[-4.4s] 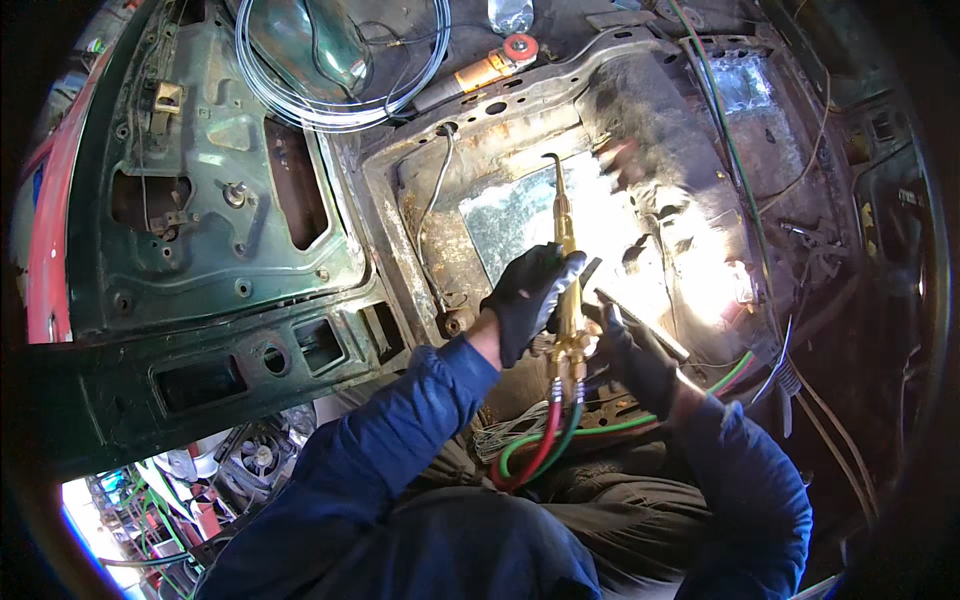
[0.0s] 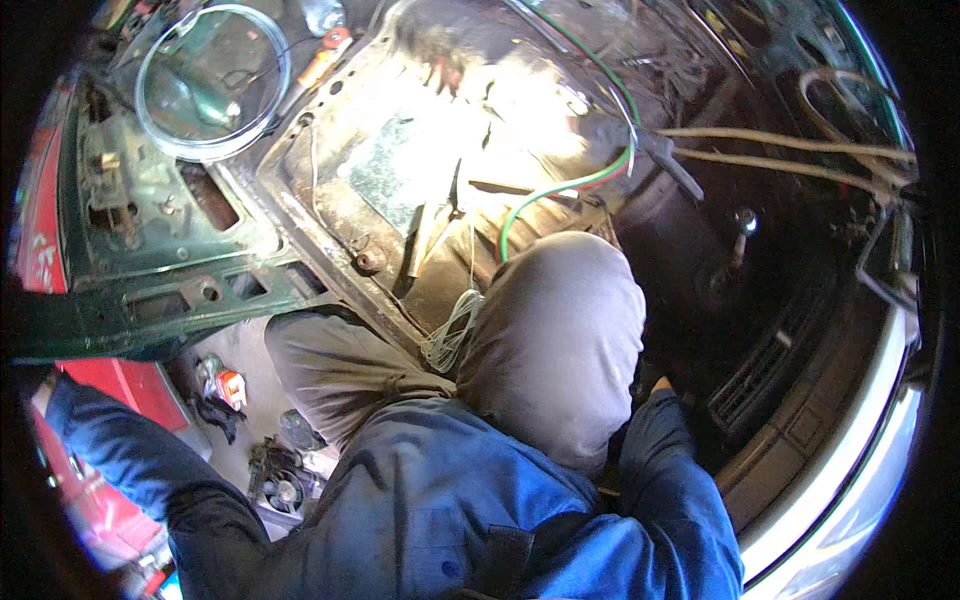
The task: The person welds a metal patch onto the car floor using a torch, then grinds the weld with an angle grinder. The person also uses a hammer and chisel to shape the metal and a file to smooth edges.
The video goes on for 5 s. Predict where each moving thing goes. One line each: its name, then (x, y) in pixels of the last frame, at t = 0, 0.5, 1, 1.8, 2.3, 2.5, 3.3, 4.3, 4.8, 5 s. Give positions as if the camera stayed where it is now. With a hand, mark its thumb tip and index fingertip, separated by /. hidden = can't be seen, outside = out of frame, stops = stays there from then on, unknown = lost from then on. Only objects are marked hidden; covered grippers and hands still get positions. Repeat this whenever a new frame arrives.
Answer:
flat steel dolly bar with curled end: hidden hidden hidden (515, 52) (413, 156) (432, 141) (434, 134) (468, 122) (466, 9) (452, 65)
right hand: (654, 334)/(652, 338) (663, 326)/(664, 329) (683, 318)/(690, 319) (516, 37)/(524, 34) (406, 117)/(403, 123) (436, 87)/(427, 94) (432, 113)/(449, 124) (467, 71)/(459, 81) (463, 24)/(449, 10) (441, 67)/(441, 66)

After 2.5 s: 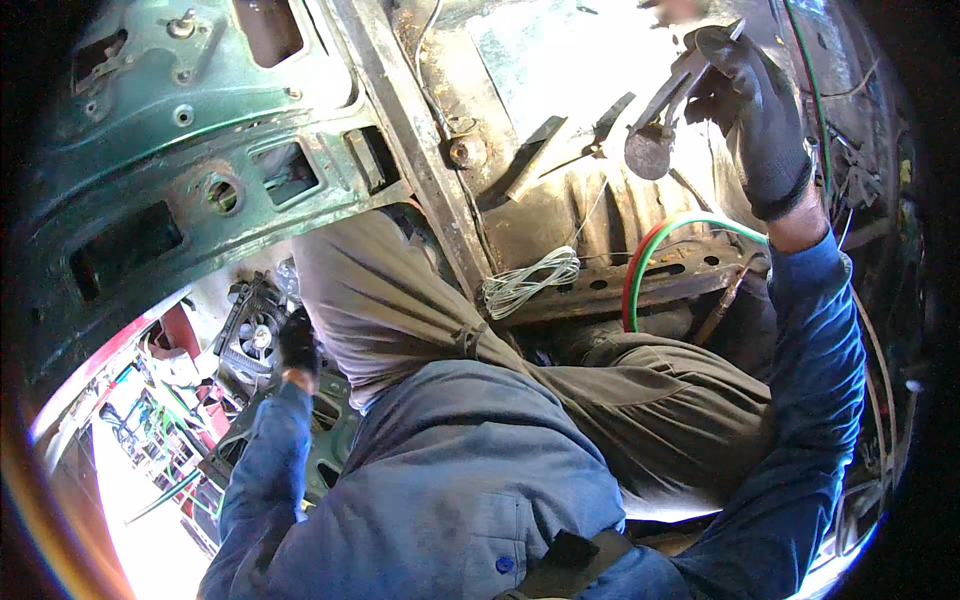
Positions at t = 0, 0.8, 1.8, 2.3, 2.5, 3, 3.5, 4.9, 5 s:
flat steel dolly bar with curled end: (670, 102) (709, 125) (732, 124) (802, 1) (698, 3) (623, 54) (628, 56) (609, 23) (606, 18)
left hand: (292, 321)/(291, 309) (377, 196)/(377, 195) (290, 373)/(287, 368) outside outside outside stops
right hand: (732, 56)/(697, 38) (744, 116)/(721, 117) (770, 69)/(741, 58) (789, 11)/outside outside (617, 45)/(624, 38) (608, 56)/(629, 44) (610, 20)/(614, 10) (606, 15)/(610, 6)

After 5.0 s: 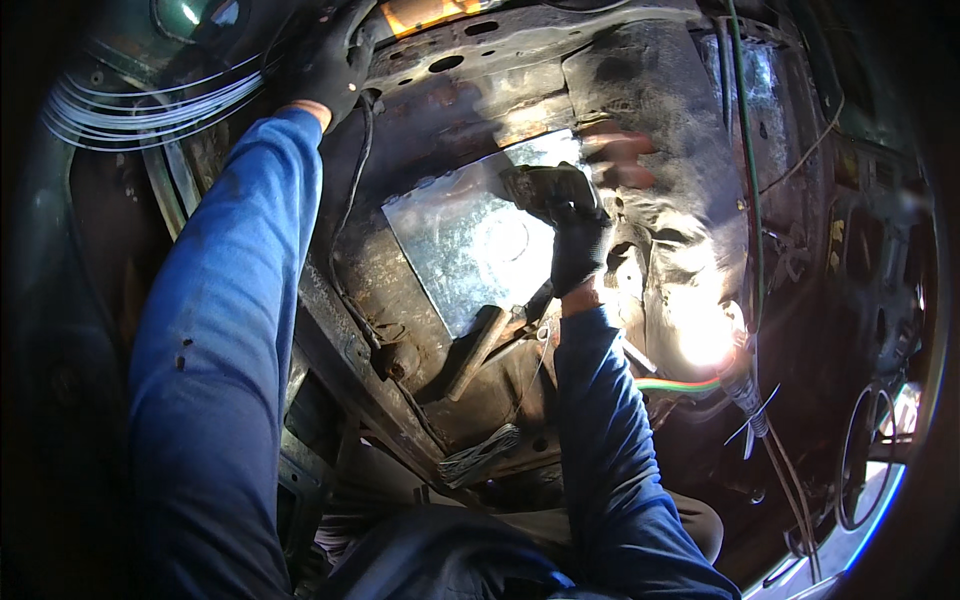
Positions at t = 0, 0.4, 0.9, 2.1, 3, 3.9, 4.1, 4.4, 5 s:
flat steel dolly bar with curled end: (549, 187) (528, 206) (568, 185) (629, 160) (563, 178) (580, 178) (642, 136) (562, 186) (562, 169)
right hand: (550, 187)/(555, 169) (515, 216)/(528, 195) (565, 187)/(568, 170) (619, 160)/(624, 143) (569, 187)/(568, 166) (569, 175)/(571, 164) (625, 150)/(626, 135) (553, 186)/(558, 174) (558, 174)/(555, 157)

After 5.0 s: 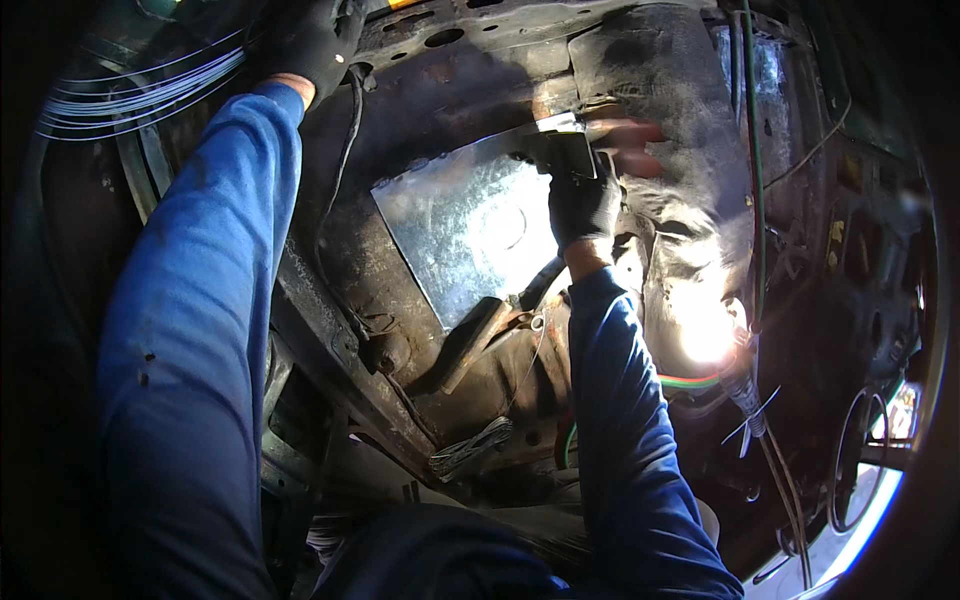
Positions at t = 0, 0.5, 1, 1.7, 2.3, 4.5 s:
flat steel dolly bar with curled end: (562, 153) (571, 141) (674, 134) (575, 181) (573, 175) (601, 168)
right hand: (558, 158)/(556, 140) (560, 134)/(574, 132) (662, 159)/(666, 143) (578, 184)/(583, 166) (570, 192)/(576, 165) (585, 183)/(598, 158)

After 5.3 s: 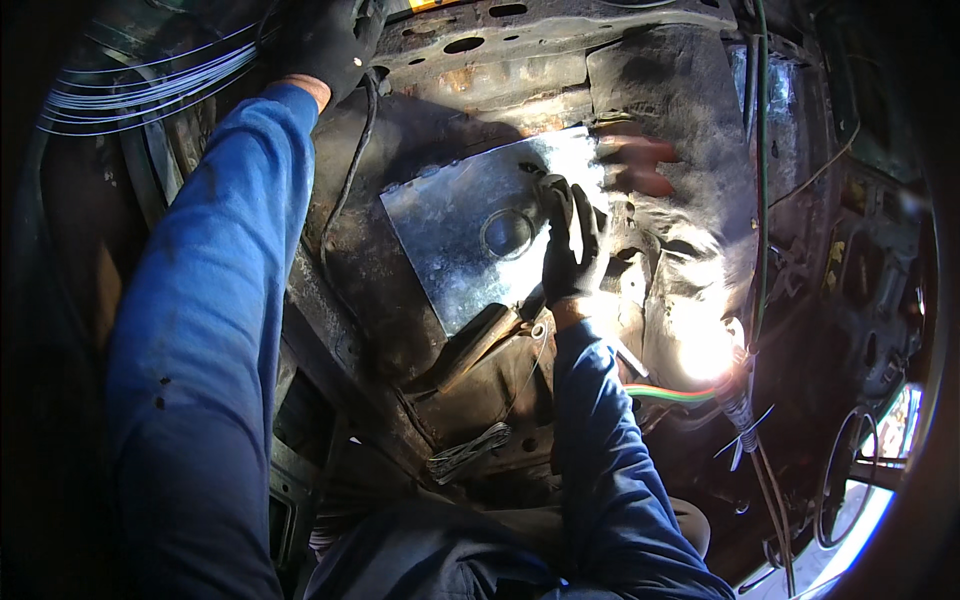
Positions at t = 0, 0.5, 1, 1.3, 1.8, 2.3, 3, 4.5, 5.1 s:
flat steel dolly bar with curled end: (567, 213) (546, 156) (519, 140) (500, 165) (496, 186) (572, 169) (511, 255) (492, 299) (492, 299)
long thin steel chisel: (506, 340) (506, 340) (506, 340) (506, 340) (506, 340) (506, 340) (506, 340) (496, 346) (537, 350)
right hand: (565, 228)/(565, 191) (550, 168)/(553, 138) (530, 157)/(542, 129) (508, 182)/(520, 144) (508, 206)/(513, 156) (554, 170)/(570, 153) (500, 277)/(499, 276) (519, 346)/(518, 328) (549, 380)/(547, 370)

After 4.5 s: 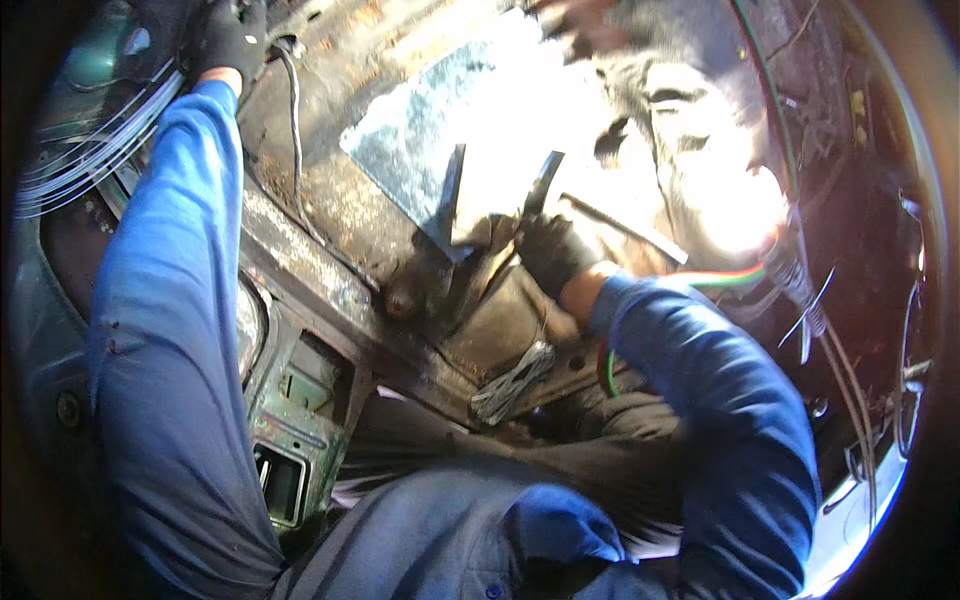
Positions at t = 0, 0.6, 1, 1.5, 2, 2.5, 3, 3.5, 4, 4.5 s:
long thin steel chisel: (507, 261) (549, 254) (618, 81) outside outside outside (504, 10) (512, 52) (445, 103) (464, 41)
right hand: (535, 255)/(530, 237) (576, 285)/(572, 275) (665, 141)/(659, 120) (589, 4)/outside outside outside (512, 2)/outside (522, 122)/(534, 78) (427, 136)/(409, 138) (452, 82)/(411, 95)

